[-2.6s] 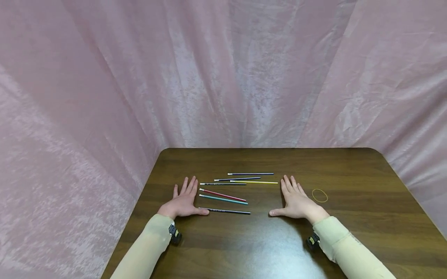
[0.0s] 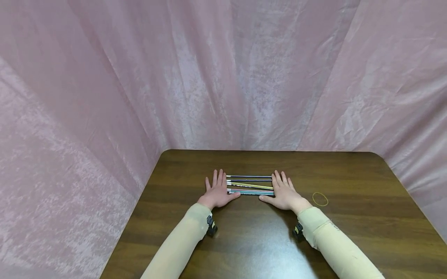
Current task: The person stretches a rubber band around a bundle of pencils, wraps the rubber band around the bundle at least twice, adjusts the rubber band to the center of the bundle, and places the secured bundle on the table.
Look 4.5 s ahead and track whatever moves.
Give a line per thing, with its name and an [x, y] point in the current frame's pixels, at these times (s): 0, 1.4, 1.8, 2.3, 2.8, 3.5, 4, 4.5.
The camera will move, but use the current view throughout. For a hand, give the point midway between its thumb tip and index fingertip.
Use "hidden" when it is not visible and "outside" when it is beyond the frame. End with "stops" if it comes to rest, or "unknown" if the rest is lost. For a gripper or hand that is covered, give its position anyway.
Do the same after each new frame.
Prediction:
left hand: [230, 182] [232, 182] [242, 183] [242, 184] [242, 186] [242, 190] stops
right hand: [264, 184] [263, 186] [256, 184] [255, 186] [257, 190] [257, 193] [257, 194] [259, 197]

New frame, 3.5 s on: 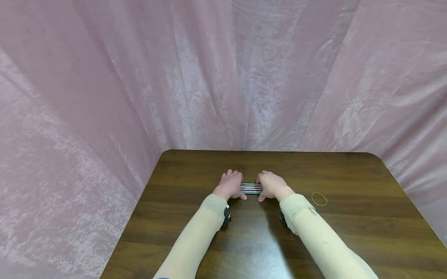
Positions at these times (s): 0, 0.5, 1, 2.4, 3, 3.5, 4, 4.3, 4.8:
bundle of colored pencils: [251, 188] [251, 191] [252, 190] [252, 183] [252, 180] [252, 180] [246, 180] [241, 179] [242, 180]
left hand: [242, 190] [242, 193] [242, 193] [243, 184] [240, 179] [241, 178] [234, 178] [229, 177] [229, 178]
right hand: [257, 193] [257, 194] [258, 196] [259, 185] [259, 182] [260, 180] [272, 180] [289, 179] [300, 181]

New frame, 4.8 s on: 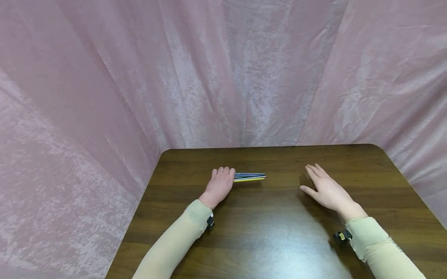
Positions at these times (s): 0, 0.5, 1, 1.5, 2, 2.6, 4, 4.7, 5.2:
bundle of colored pencils: [242, 177] [251, 177] [255, 177] [254, 178] [253, 179] [255, 179] [249, 178] [249, 178] [242, 176]
left hand: [229, 175] [239, 175] [240, 175] [240, 176] [239, 176] [241, 176] [239, 175] [239, 175] [232, 174]
right hand: [300, 176] [272, 177] [277, 178] [275, 174] [274, 176] [274, 180] unknown

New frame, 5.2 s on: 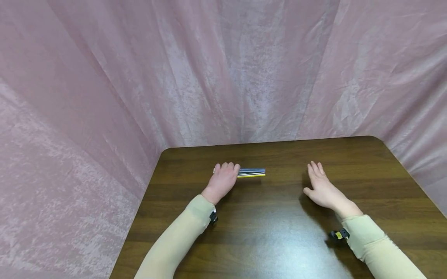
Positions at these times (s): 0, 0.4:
right hand: [303, 176] [323, 184]

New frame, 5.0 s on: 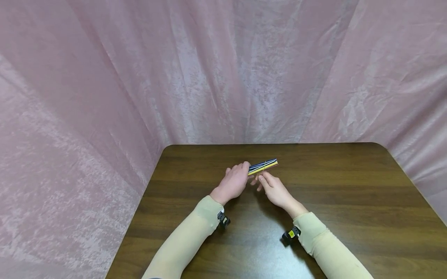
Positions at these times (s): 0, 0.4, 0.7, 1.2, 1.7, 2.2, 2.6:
bundle of colored pencils: [254, 169] [244, 166] [243, 165] [243, 157] [252, 174] stops
yellow rubber band: [265, 167] [250, 174] [248, 174] [256, 169] [266, 179] [262, 178] [262, 176]
left hand: [248, 172] [238, 169] [236, 169] [239, 162] [244, 173] [243, 176] [241, 173]
right hand: [255, 179] [249, 193] [244, 189] [266, 165] [262, 168] [258, 178] [261, 177]

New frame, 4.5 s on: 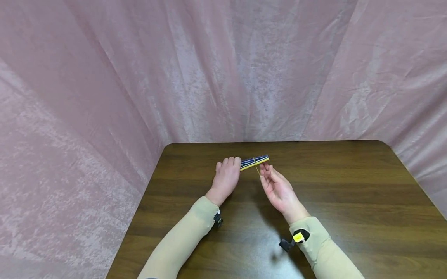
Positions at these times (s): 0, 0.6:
bundle of colored pencils: [244, 164] [248, 177]
yellow rubber band: [256, 167] [260, 178]

